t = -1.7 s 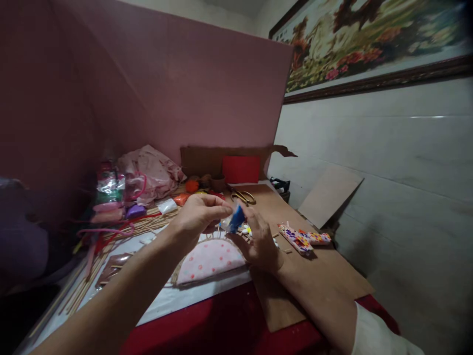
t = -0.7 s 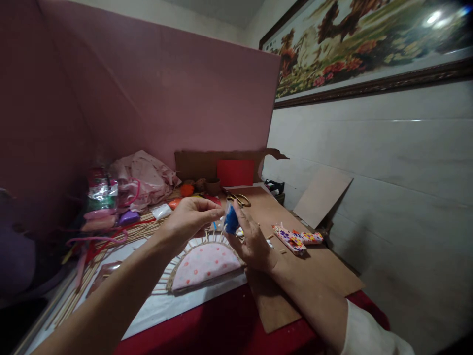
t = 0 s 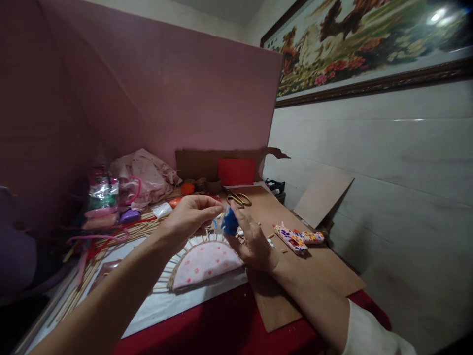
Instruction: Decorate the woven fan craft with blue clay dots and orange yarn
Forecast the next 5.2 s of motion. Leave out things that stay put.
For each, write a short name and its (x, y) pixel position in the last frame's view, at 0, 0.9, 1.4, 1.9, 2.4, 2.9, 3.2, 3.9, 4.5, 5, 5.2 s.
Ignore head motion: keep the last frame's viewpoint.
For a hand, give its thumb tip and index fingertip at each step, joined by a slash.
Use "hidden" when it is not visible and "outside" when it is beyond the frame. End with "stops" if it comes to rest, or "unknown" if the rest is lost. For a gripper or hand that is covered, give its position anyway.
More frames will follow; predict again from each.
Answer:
small plastic bag of blue clay: (230, 221) (229, 222) (225, 206) (233, 212) (233, 217) (232, 220) (231, 226) (237, 218) stops
left hand: (229, 206)/(223, 213) (226, 211)/(223, 215) (224, 209)/(219, 216) (228, 223)/(229, 231) (219, 219)/(222, 224) (226, 215)/(230, 214) (233, 215)/(231, 210) (234, 221)/(239, 221) (234, 225)/(238, 228) (230, 219)/(236, 221) (231, 221)/(233, 218)
right hand: (227, 234)/(233, 200) (227, 234)/(230, 202) (235, 226)/(237, 204) (237, 222)/(235, 233) (240, 223)/(244, 235) (237, 222)/(241, 236) (237, 222)/(240, 237) (241, 222)/(241, 237) stops

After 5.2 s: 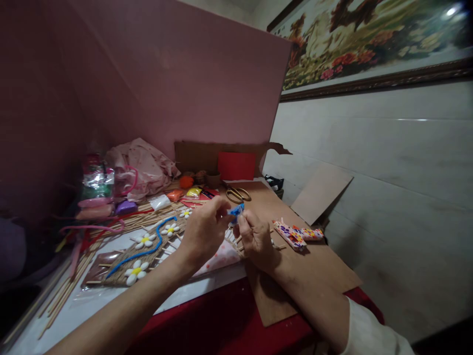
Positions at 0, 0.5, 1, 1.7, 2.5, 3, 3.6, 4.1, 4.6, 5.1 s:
small plastic bag of blue clay: (236, 211) (238, 209) (237, 210) (230, 208) (232, 208) (233, 211) (226, 228) (226, 227) (226, 231) (235, 234)
left hand: (230, 215)/(233, 213) (235, 214)/(232, 221) (229, 221)/(235, 220) (226, 214)/(226, 217) (226, 211)/(224, 213) (225, 213)/(224, 217) (230, 209)/(231, 212) (226, 219)/(225, 220) (231, 225)/(236, 225) (234, 230)/(237, 229)
right hand: (241, 218)/(239, 232) (241, 218)/(240, 231) (240, 219)/(241, 222) (241, 222)/(231, 208) (238, 224)/(227, 209) (236, 222)/(229, 213) (238, 218)/(235, 220) (238, 218)/(233, 218) (238, 217)/(236, 222) (238, 214)/(239, 219)

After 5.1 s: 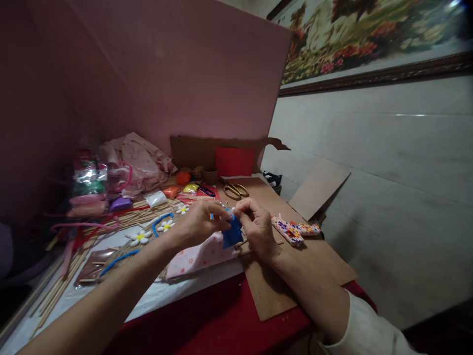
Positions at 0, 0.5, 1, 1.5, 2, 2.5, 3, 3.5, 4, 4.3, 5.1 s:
small plastic bag of blue clay: (232, 230) (228, 232) (225, 224) (225, 225) (224, 224) (224, 227) (222, 229) (225, 228) (220, 227) stops
left hand: (231, 226)/(234, 225) (230, 224)/(234, 217) (227, 217)/(228, 212) (229, 218)/(230, 215) (230, 213)/(224, 214) (228, 215)/(223, 214) (229, 217)/(222, 216) (233, 217)/(226, 218) (233, 219)/(228, 215) (233, 220)/(227, 215) (236, 213)/(228, 213)
right hand: (235, 210)/(236, 215) (232, 213)/(233, 218) (232, 210)/(233, 209) (234, 211)/(234, 212) (231, 210)/(231, 210) (231, 211)/(232, 215) (227, 217)/(228, 218) (229, 213)/(231, 217) (231, 212)/(232, 206) (229, 212)/(230, 212) (229, 211)/(231, 213)

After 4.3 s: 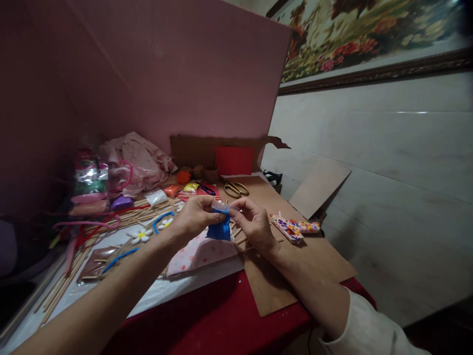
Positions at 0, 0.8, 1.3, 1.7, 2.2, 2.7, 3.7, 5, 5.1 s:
left hand: (233, 217)/(226, 213) (235, 211)/(227, 211) (234, 211)/(226, 213) (232, 208)/(225, 211) (233, 215)/(225, 214) (230, 208)/(227, 213) stops

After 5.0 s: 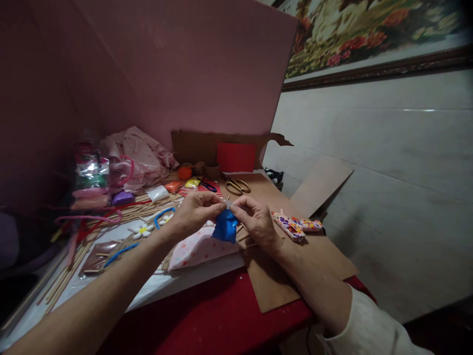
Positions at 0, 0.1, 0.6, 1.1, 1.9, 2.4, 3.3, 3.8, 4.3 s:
right hand: (231, 207)/(233, 212) (232, 207)/(233, 212) (233, 202)/(233, 206) (231, 204)/(234, 211) (235, 202)/(238, 209) (230, 206)/(233, 212) (235, 201)/(237, 210) (238, 198)/(234, 207) (229, 209)/(230, 215)

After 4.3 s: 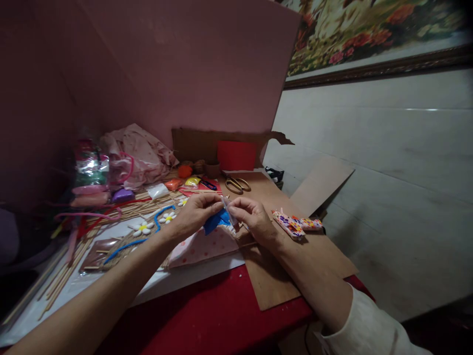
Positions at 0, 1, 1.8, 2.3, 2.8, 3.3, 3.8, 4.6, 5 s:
small plastic bag of blue clay: (218, 218) (225, 206) (224, 213) (217, 216) (220, 216) (223, 214) (233, 206) (229, 215) (229, 217)
left hand: (231, 204)/(227, 210) (223, 207)/(222, 215) (224, 206)/(234, 205) (218, 204)/(220, 210) (221, 205)/(222, 211) (222, 204)/(225, 208) (228, 200)/(227, 200) (219, 206)/(223, 205) (229, 207)/(225, 204)
right hand: (229, 208)/(229, 214) (231, 207)/(231, 211) (230, 209)/(231, 208) (225, 217)/(221, 209) (224, 217)/(223, 215) (230, 213)/(229, 210) (227, 212)/(225, 209) (225, 217)/(222, 216) (225, 217)/(221, 216)

